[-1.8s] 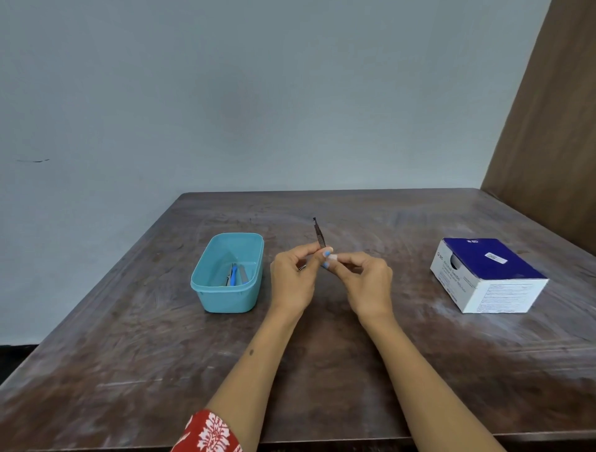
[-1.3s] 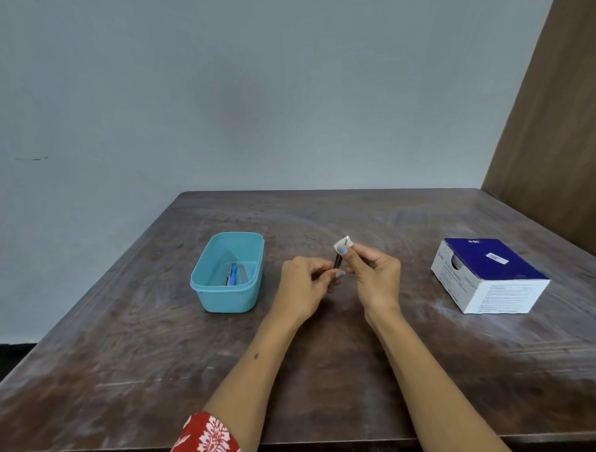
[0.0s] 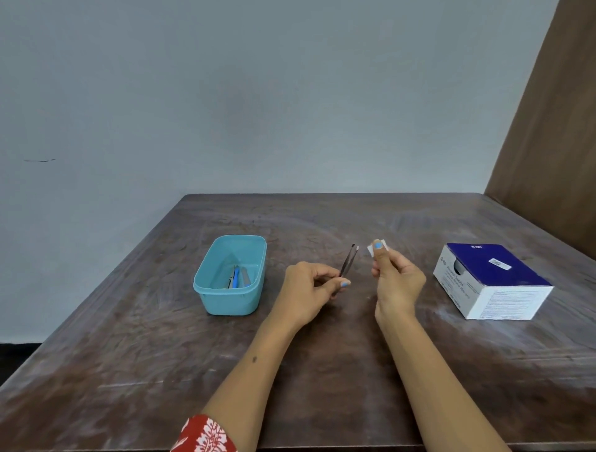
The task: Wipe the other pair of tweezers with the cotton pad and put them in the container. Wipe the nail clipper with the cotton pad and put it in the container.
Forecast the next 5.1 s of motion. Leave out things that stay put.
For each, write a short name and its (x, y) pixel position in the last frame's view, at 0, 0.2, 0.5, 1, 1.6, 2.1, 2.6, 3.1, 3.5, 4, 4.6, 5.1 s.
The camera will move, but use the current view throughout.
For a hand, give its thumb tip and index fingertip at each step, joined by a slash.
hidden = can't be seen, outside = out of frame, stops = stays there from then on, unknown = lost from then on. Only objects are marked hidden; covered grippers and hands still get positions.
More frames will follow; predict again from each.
metal tweezers: (347, 262) (340, 250) (276, 233) (267, 252) (257, 273) stops
white cotton pad: (376, 248) (379, 250) (371, 249) (369, 251) (354, 254) (343, 250) (329, 253) (326, 254) (327, 256) (328, 252) (325, 255) (325, 257)
metal nail clipper: hidden hidden (302, 275) (302, 275) (315, 264) (325, 256) (325, 252) (327, 265) (328, 257) stops
left hand: (347, 278)/(346, 282) (343, 266)/(338, 261) (276, 246)/(271, 235) (241, 269)/(237, 268) (298, 276)/(305, 269) (321, 265)/(321, 256) (324, 264)/(325, 250) (329, 271)/(328, 258) (329, 270)/(318, 254) (330, 267)/(330, 259) stops
right hand: (376, 243)/(374, 246) (379, 244)/(381, 245) (370, 245)/(384, 249) (367, 246)/(380, 251) (357, 255)/(354, 244) (347, 248)/(345, 252) (331, 255)/(329, 249) (332, 256)/(331, 247) (331, 258)/(350, 250) (329, 253)/(331, 247) (326, 254)/(328, 251) (326, 257)/(327, 254)

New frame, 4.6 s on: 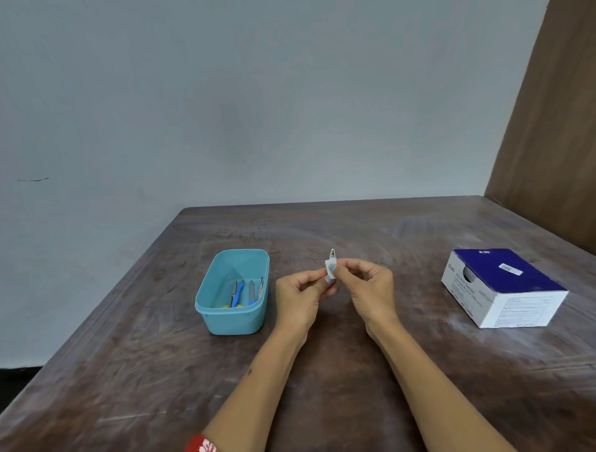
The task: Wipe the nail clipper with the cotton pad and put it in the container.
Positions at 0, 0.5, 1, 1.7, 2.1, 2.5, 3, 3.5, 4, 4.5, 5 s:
left hand: (333, 279)/(334, 269) (333, 280)/(332, 272) (337, 283)/(338, 274) (326, 280)/(336, 273) (321, 264)/(333, 269) (326, 271)/(333, 274) (324, 266)/(333, 273) (331, 282)/(331, 270) (329, 283)/(327, 270) (336, 285)/(335, 272) (333, 286)/(334, 273)
right hand: (332, 266)/(333, 262) (331, 269)/(333, 266) (337, 260)/(337, 257) (331, 270)/(331, 264) (329, 274)/(329, 265) (327, 279)/(324, 267) (329, 279)/(324, 270) (343, 274)/(331, 263) (334, 268)/(330, 261) (331, 268)/(333, 262) (327, 276)/(332, 264)

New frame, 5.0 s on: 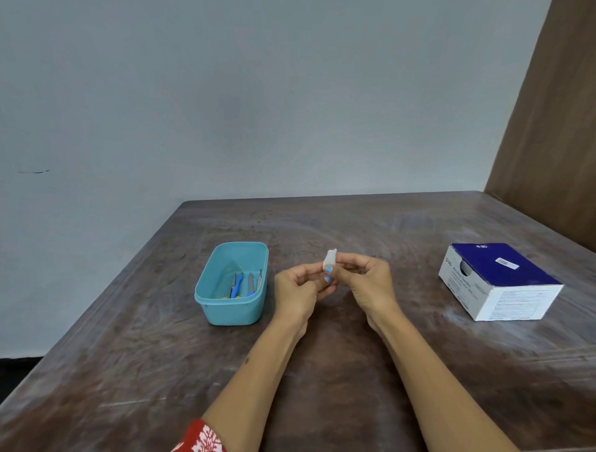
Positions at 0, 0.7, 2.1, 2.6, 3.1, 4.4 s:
white cotton pad: (330, 259) (334, 257) (337, 253) (332, 262) (329, 270) (437, 293)
metal nail clipper: hidden (333, 272) (335, 271) (331, 260) (327, 260) (267, 299)
left hand: (331, 278)/(332, 265) (336, 281)/(338, 268) (337, 280)/(338, 267) (329, 270)/(336, 264) (330, 261)/(327, 256) (395, 302)/(406, 276)
right hand: (325, 269)/(330, 257) (326, 260)/(333, 257) (329, 257)/(334, 259) (326, 264)/(329, 263) (325, 275)/(329, 279) (447, 295)/(451, 280)

